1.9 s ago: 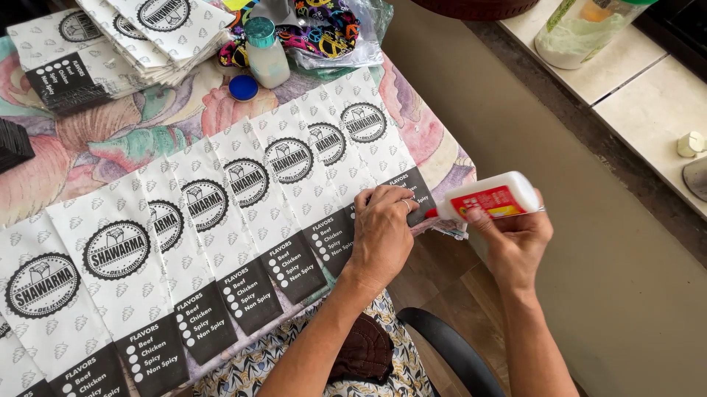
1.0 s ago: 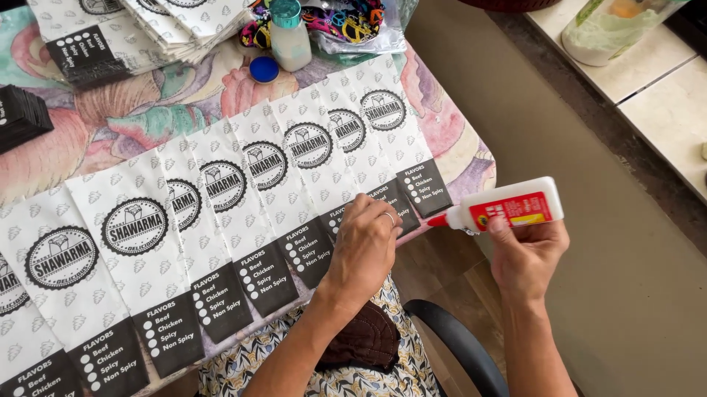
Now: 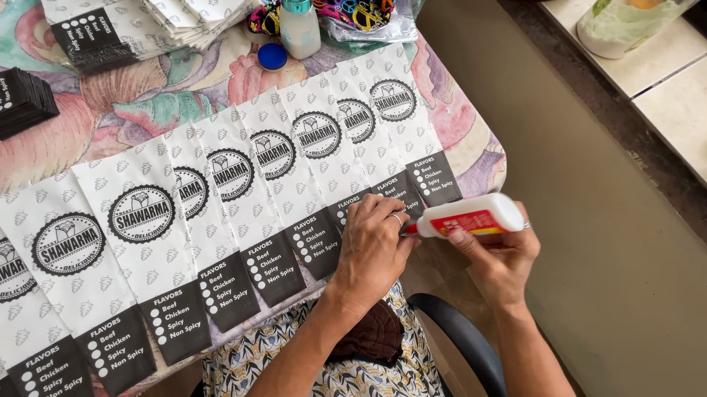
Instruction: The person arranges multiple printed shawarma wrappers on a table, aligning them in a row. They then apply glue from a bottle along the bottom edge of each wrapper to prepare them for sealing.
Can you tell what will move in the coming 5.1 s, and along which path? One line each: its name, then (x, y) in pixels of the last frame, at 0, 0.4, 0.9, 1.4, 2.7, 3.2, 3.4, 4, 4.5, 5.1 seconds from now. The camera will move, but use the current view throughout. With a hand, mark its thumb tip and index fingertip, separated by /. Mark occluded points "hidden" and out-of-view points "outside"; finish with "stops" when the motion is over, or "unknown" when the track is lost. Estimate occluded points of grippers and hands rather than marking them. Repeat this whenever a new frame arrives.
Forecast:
white glue bottle with red nozzle and label: (470, 218) (478, 213) (479, 213) (498, 212) (465, 223) (443, 227) (444, 227) (450, 228) (379, 248) (378, 249)
left hand: (413, 241)/(407, 224) (404, 224)/(406, 221) (394, 221)/(405, 220) (372, 225)/(380, 218) (370, 249)/(365, 240) (351, 242)/(365, 242) (352, 245)/(366, 244) (339, 250)/(348, 240) (323, 283)/(319, 264) (329, 282)/(320, 262)
right hand: (453, 232)/(481, 210) (460, 227)/(487, 205) (462, 226)/(488, 204) (487, 223)/(505, 207) (447, 239)/(472, 214) (425, 244)/(449, 218) (426, 243)/(450, 215) (436, 244)/(458, 215) (368, 268)/(382, 237) (365, 268)/(379, 236)

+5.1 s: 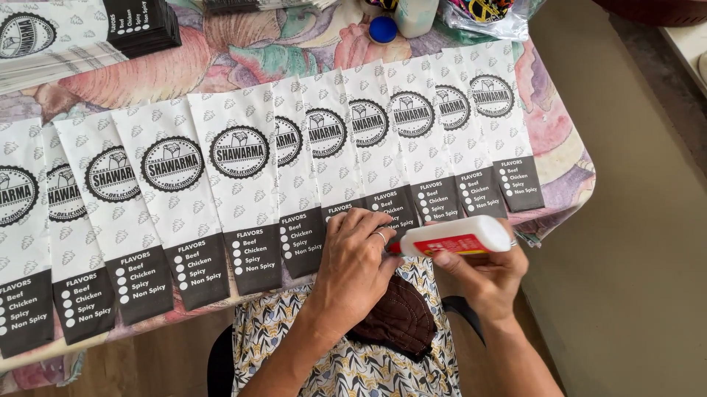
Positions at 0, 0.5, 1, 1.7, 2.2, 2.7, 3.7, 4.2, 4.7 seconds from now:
white glue bottle with red nozzle and label: (455, 238) (462, 238) (467, 235) (439, 236) (423, 242) (423, 240) (402, 249) (444, 236) (366, 250)
left hand: (395, 259)/(392, 238) (389, 239)/(392, 238) (384, 246)/(394, 239) (356, 262)/(354, 241) (352, 273)/(354, 242) (361, 268)/(354, 241) (346, 267)/(352, 251) (324, 260)/(329, 246) (311, 284)/(308, 252)
right hand: (438, 253)/(459, 226) (443, 253)/(467, 225) (451, 252)/(473, 228) (425, 257)/(446, 230) (411, 266)/(425, 243) (410, 262)/(424, 237) (391, 268)/(406, 243) (430, 257)/(449, 230) (353, 272)/(367, 253)

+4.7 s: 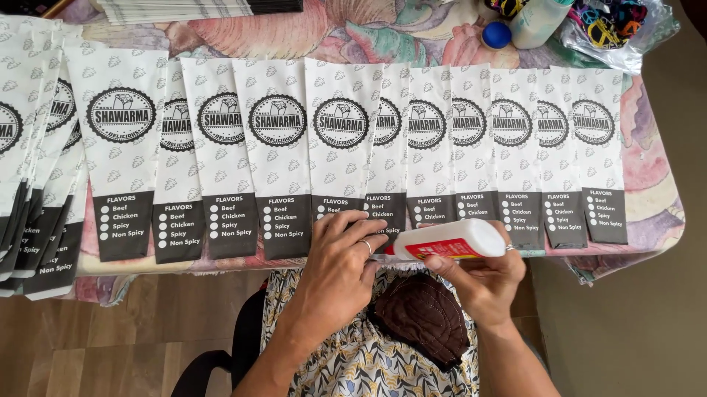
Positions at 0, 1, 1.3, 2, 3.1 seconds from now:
white glue bottle with red nozzle and label: (449, 241) (477, 243) (433, 242) (466, 242) (421, 233)
left hand: (378, 264)/(384, 232) (383, 252)/(384, 234) (366, 251)/(383, 229) (363, 246)/(383, 236) (340, 261)/(333, 229)
right hand: (431, 260)/(449, 245) (459, 262)/(477, 239) (419, 260)/(435, 239) (450, 261)/(467, 245) (407, 255)/(422, 225)

